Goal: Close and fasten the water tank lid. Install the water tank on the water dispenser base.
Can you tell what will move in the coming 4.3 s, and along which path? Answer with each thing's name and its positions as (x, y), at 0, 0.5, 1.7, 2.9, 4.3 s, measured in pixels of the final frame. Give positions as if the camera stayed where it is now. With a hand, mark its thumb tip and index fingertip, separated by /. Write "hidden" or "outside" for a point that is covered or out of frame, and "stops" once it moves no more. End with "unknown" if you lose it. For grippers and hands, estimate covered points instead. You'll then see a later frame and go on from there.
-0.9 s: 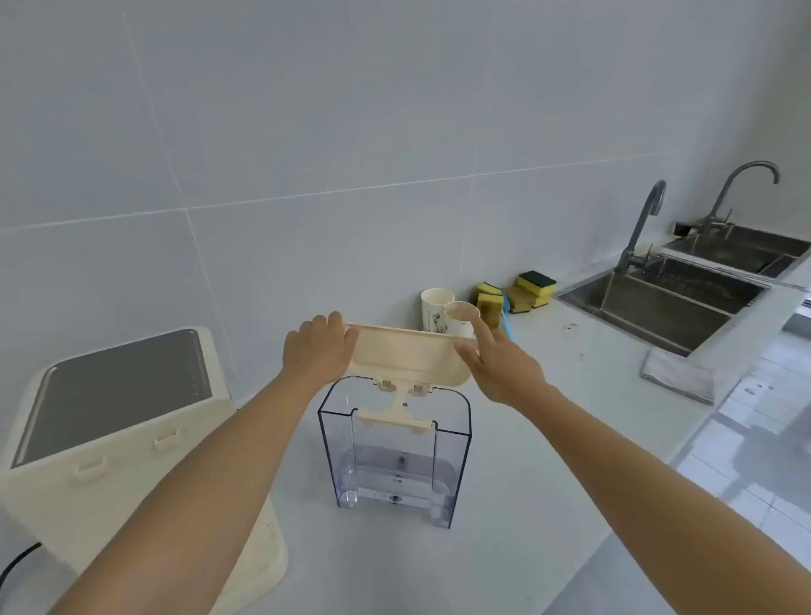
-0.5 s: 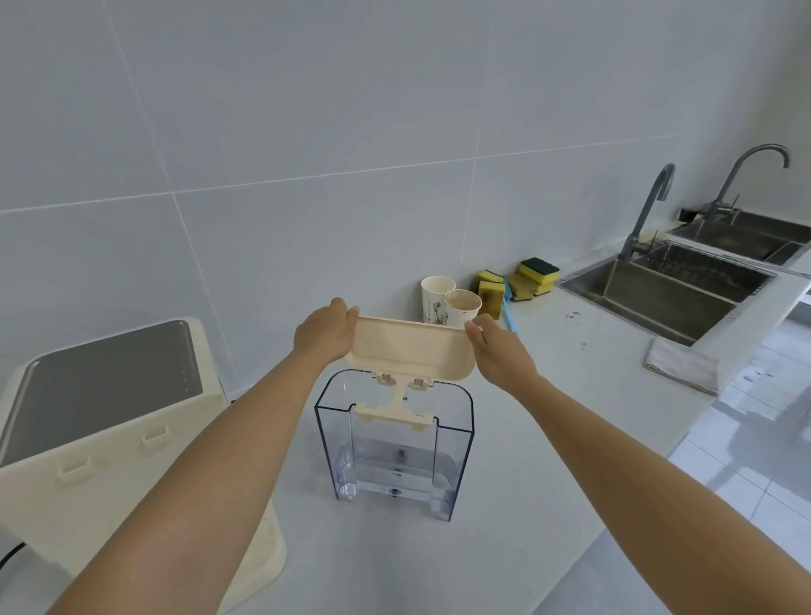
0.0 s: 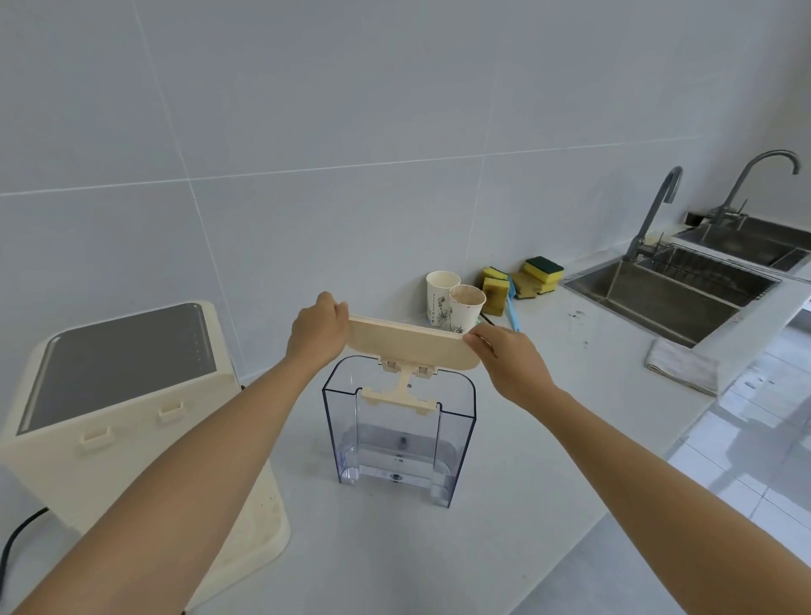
clear plastic water tank: (399, 435) (399, 435) (400, 441) (387, 464) (388, 462)
cream water tank lid: (412, 344) (402, 373) (399, 380) (383, 393) (392, 398)
left hand: (338, 302)/(333, 320) (323, 353)/(323, 366) (362, 371)/(322, 379) (434, 477)/(412, 431) (347, 432)/(320, 376)
right hand: (467, 334)/(468, 343) (457, 389)/(460, 385) (433, 375)/(441, 386) (351, 362)/(349, 350) (415, 410)/(453, 350)

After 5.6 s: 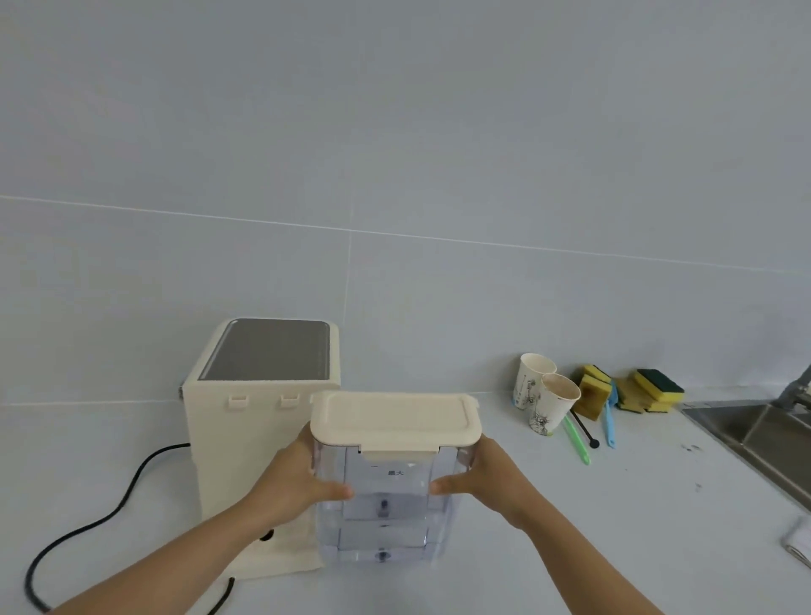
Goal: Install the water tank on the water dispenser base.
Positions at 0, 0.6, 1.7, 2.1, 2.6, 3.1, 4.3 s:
clear plastic water tank: (388, 495) (236, 478) (263, 474) (258, 484) stops
cream water tank lid: (395, 418) (244, 390) (271, 393) (270, 402) stops
left hand: (356, 488)/(337, 419) (199, 475)/(185, 410) (222, 467)/(216, 407) (217, 476)/(213, 418) (214, 484)/(209, 427) (219, 478)/(210, 425) (225, 453)/(197, 400)
right hand: (424, 489)/(432, 424) (280, 453)/(289, 399) (293, 457)/(312, 404) (291, 467)/(311, 414) (290, 473)/(312, 419) (291, 469)/(311, 415) (289, 457)/(327, 401)

